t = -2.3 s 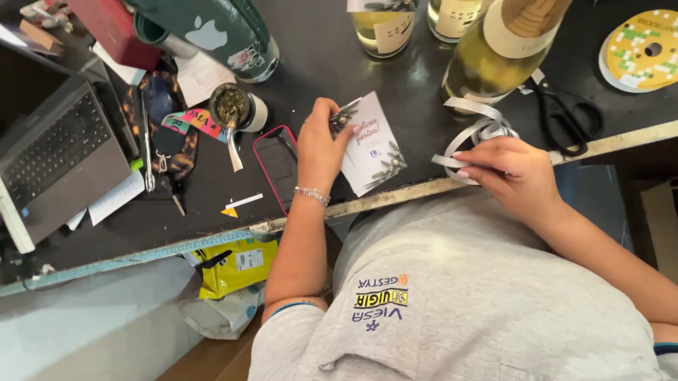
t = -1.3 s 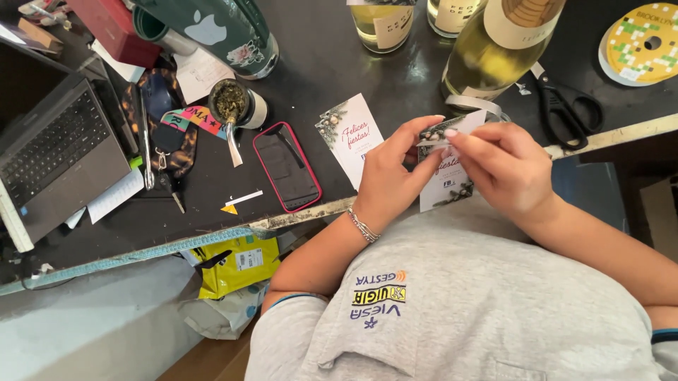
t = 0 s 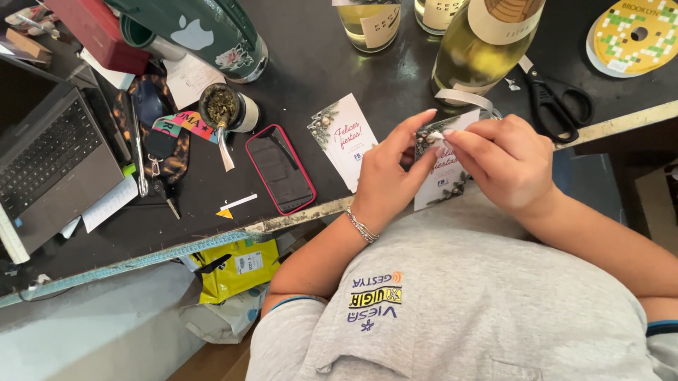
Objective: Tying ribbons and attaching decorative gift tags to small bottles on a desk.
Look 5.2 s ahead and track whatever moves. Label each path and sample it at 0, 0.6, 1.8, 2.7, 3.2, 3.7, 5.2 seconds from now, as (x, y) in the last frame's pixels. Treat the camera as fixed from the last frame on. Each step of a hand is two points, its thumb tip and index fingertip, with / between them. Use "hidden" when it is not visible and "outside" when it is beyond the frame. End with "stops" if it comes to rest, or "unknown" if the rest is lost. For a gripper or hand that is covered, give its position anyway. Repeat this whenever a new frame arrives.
white Felices fiestas gift tag: (443, 164) (449, 172) (451, 176) (458, 119) (504, 45) (517, 43) hidden
curled silver ribbon: (468, 103) (470, 103) (475, 136) (532, 100) (540, 90) (540, 97) (507, 39)
left hand: (438, 152)/(432, 114) (448, 160)/(454, 119) (304, 103)/(320, 92) (500, 35)/(483, 15) unknown
right hand: (455, 136)/(452, 133) (452, 138)/(449, 136) (483, 161)/(491, 145) (508, 75)/(526, 54) (530, 25)/outside outside (500, 41)/(501, 51)

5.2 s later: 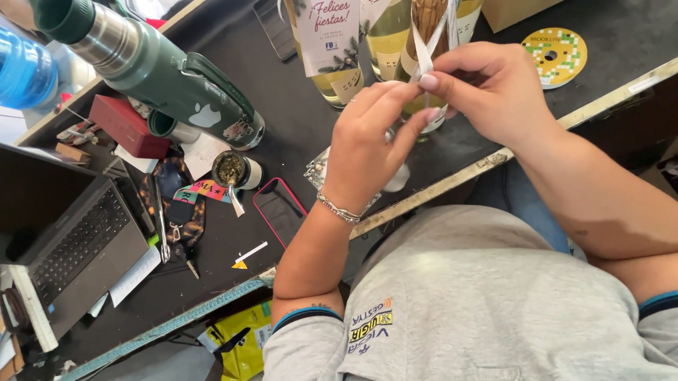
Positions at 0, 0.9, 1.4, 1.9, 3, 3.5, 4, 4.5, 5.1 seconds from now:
curled silver ribbon: (424, 74) (425, 90) (420, 56) (416, 61) (424, 53) (435, 43) (448, 39) (442, 18) (449, 67)
left hand: (428, 107)/(424, 87) (418, 64)/(411, 41) (419, 56)/(411, 48) (414, 56)/(402, 44) (419, 60)/(402, 52) (415, 55)/(395, 42) (397, 51)/(386, 26) (355, 44)/(372, 26) (440, 64)/(445, 40)
right hand: (423, 77)/(427, 84) (422, 114)/(434, 108) (438, 58)/(442, 29) (442, 23)/(435, 29) (444, 40)/(420, 32) (459, 40)/(480, 10) (498, 31)/(511, 0) outside (470, 77)/(482, 48)

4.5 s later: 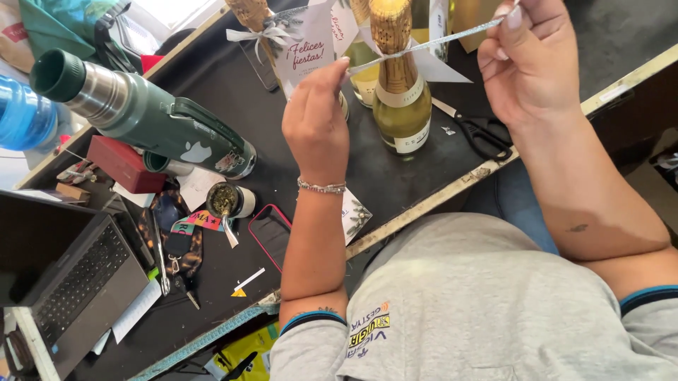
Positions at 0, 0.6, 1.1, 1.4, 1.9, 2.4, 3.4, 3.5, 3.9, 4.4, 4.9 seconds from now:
curled silver ribbon: (408, 51) (417, 96) (397, 77) (379, 82) (388, 143) (390, 143) (401, 141) stops
left hand: (329, 79)/(343, 63) (409, 94)/(410, 73) (387, 98)/(376, 78) (377, 115)/(390, 105) (379, 62)/(375, 48) (362, 66)/(384, 57) (383, 71)/(393, 53) (380, 70)/(394, 51) (388, 74)/(392, 60) (372, 75)/(391, 66) (380, 76)/(371, 75)
right hand: (506, 16)/outside (438, 103)/(445, 77) (413, 58)/(399, 63) (412, 62)/(397, 61) (414, 55)/(400, 63) (407, 55)/(402, 58) (407, 57)/(411, 55) (407, 55)/(412, 55) (421, 41)/(413, 55) (421, 41)/(413, 56) (407, 63)/(420, 68)

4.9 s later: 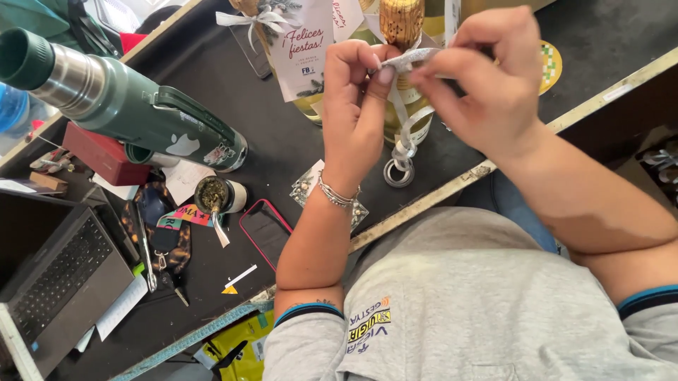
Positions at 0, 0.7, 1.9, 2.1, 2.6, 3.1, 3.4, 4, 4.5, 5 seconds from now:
left hand: (385, 70)/(375, 69) (380, 82)/(383, 85) (387, 74)/(381, 49) (389, 73)/(388, 53) (394, 78)/(391, 66) (381, 72)/(386, 61) (356, 55)/(369, 49) (368, 57)/(354, 22) (367, 47)/(345, 24) (386, 72)/(379, 76)
right hand: (414, 56)/(429, 62) (422, 59)/(423, 56) (423, 55)/(427, 55) (420, 53)/(426, 50) (414, 49)/(423, 52) (419, 50)/(428, 56) (466, 39)/(464, 52) (422, 79)/(434, 67) (413, 67)/(427, 59) (481, 100)/(493, 102)

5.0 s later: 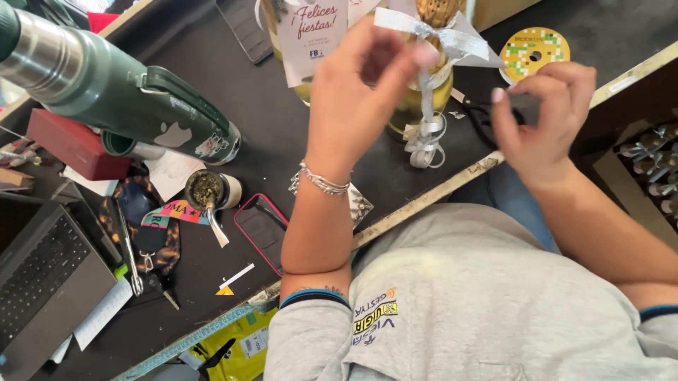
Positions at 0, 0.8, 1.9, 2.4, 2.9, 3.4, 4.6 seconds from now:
curled silver ribbon: (426, 129) (419, 136) (417, 140) (409, 143) (377, 141) (378, 156) (394, 172)
black-handled scissors: (479, 114) (509, 142) (487, 122) (525, 150) (493, 158) (483, 125) (473, 103)
left hand: (421, 52)/(406, 57) (425, 90)/(409, 87) (416, 98)/(404, 109) (394, 101)/(388, 104) (361, 107)/(356, 108) (353, 138)/(348, 136) (357, 139)/(363, 138)
right hand: (500, 88)/(514, 90) (524, 173)/(521, 137) (476, 143)/(485, 111) (503, 160)/(512, 122) (509, 174)/(505, 136) (509, 146)/(515, 110) (418, 178)/(409, 163)

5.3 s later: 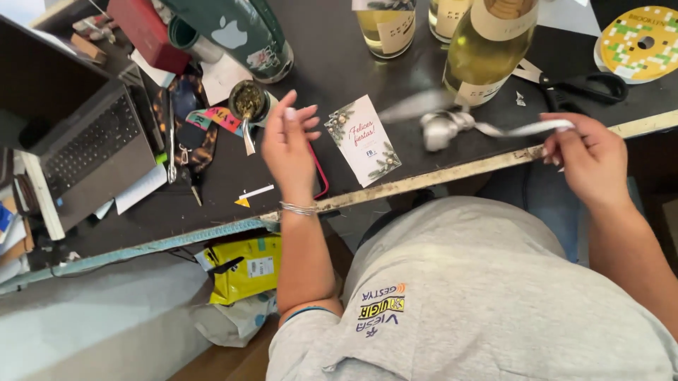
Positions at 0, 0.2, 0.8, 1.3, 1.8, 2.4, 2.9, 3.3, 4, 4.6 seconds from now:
white Felices fiestas gift tag: (362, 141) (362, 141) (362, 141) (362, 141) (362, 141) (362, 141) (352, 131) (370, 119) (427, 133) (431, 137)
curled silver ribbon: (450, 126) (461, 126) (469, 119) (462, 126) (414, 84) (424, 101) (422, 96) (423, 96) (410, 86) (412, 88)
left hand: (296, 112)/(305, 102) (409, 143)/(407, 113) (456, 146)/(451, 121) (408, 134)/(405, 121) (344, 87)/(345, 83) (394, 137)/(387, 122) (360, 119)/(333, 101) (371, 121)/(359, 111) (449, 152)/(438, 136) (450, 152)/(444, 131)
right hand: (564, 129)/(542, 119) (530, 140)/(523, 124) (511, 149)/(519, 114) (537, 105)/(525, 107) (650, 93)/(628, 84) (567, 151)/(548, 141) (526, 169)/(506, 167) (494, 169)/(489, 169) (455, 141)/(451, 132) (457, 142)/(454, 138)

